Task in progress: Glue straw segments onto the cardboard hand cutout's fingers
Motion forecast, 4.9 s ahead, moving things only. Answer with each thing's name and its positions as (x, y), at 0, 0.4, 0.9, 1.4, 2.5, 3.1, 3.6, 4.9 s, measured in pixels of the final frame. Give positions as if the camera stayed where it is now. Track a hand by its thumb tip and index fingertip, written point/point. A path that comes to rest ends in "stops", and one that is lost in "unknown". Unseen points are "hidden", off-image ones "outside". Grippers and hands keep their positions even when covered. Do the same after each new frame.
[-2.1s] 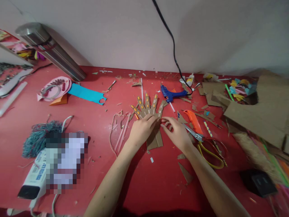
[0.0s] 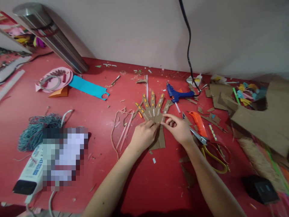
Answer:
left hand: (157, 128)/(157, 127) (160, 131)/(157, 127) (161, 134)/(158, 127) (160, 134)/(158, 127) (160, 133)/(158, 127) (160, 132)/(158, 127) (160, 131)/(157, 127) (159, 128)/(157, 127)

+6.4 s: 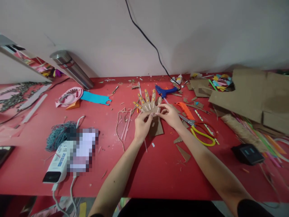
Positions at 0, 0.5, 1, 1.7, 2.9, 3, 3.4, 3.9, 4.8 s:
cardboard hand cutout: (152, 113) (157, 123) (157, 124) (154, 122) (154, 122) (153, 122) (154, 122) (152, 121) (140, 122)
short clear straw segment: (158, 110) (165, 119) (166, 124) (171, 117) (166, 119) (165, 120) (166, 120) (166, 119) (168, 118)
left hand: (152, 113)/(154, 115) (163, 124)/(158, 118) (162, 126)/(156, 119) (157, 123)/(151, 117) (155, 121)/(150, 116) (155, 121)/(150, 116) (155, 121)/(149, 116) (155, 121)/(148, 115) (144, 119)/(144, 108)
right hand: (155, 113)/(157, 107) (164, 123)/(165, 117) (166, 129)/(168, 122) (170, 120)/(170, 115) (167, 121)/(166, 118) (167, 121)/(166, 119) (167, 122)/(167, 123) (169, 121)/(167, 121) (170, 119)/(168, 120)

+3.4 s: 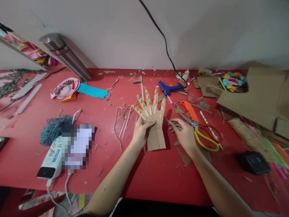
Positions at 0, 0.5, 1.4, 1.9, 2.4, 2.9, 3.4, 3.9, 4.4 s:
cardboard hand cutout: (154, 122) (153, 121) (140, 121) (156, 123) (156, 122) (160, 123) stops
left hand: (157, 121)/(150, 115) (156, 121)/(149, 114) (144, 119)/(145, 106) (156, 121)/(149, 108) (156, 120)/(149, 110) (163, 127)/(156, 113) (163, 128)/(156, 114) (160, 124)/(154, 112) (159, 126)/(154, 113)
right hand: (169, 122)/(169, 123) (171, 121)/(169, 121) (173, 121)/(170, 120) (169, 123)/(171, 124) (168, 123)/(170, 128) (173, 120)/(173, 128) (173, 120)/(173, 126) (173, 121)/(171, 123) (171, 122)/(172, 129)

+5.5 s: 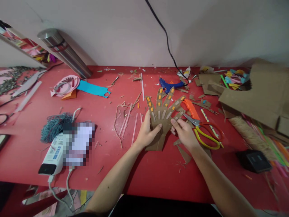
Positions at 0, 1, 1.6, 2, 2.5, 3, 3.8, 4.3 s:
right hand: (171, 120)/(174, 129) (167, 123)/(172, 130) (172, 122)/(171, 131) (168, 122)/(172, 130) (170, 122)/(172, 131) (170, 121)/(171, 130) (171, 125)/(176, 131) (169, 125)/(173, 132)

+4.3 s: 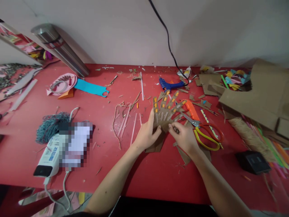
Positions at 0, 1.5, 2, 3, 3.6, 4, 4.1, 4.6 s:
cardboard hand cutout: (162, 123) (161, 124) (162, 123) (155, 120) (151, 118) (152, 119) (150, 117) (141, 123)
scissors with yellow and red handles: (201, 130) (201, 130) (201, 130) (201, 130) (198, 127) (199, 129) (204, 126) (190, 125)
left hand: (159, 127)/(153, 108) (158, 125)/(151, 106) (159, 126)/(152, 106) (153, 120)/(146, 103) (148, 117)/(142, 102) (149, 118)/(142, 102) (148, 117)/(141, 102) (139, 123)/(128, 105)
right hand: (168, 126)/(173, 133) (169, 127)/(170, 131) (176, 120)/(173, 125) (182, 124)/(183, 140) (198, 132)/(194, 126) (206, 138)/(204, 131) (208, 137)/(212, 130) (184, 133)/(189, 128)

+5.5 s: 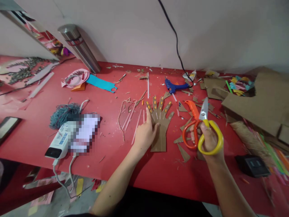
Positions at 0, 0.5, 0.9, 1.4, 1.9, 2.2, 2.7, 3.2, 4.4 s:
scissors with yellow and red handles: (203, 124) (198, 126) (194, 129) (204, 120) (197, 113) (193, 114) (185, 117) (183, 118) (181, 118)
left hand: (157, 124)/(147, 109) (180, 139)/(187, 130) (185, 127)/(186, 124) (168, 133)/(168, 114) (171, 131)/(169, 113) stops

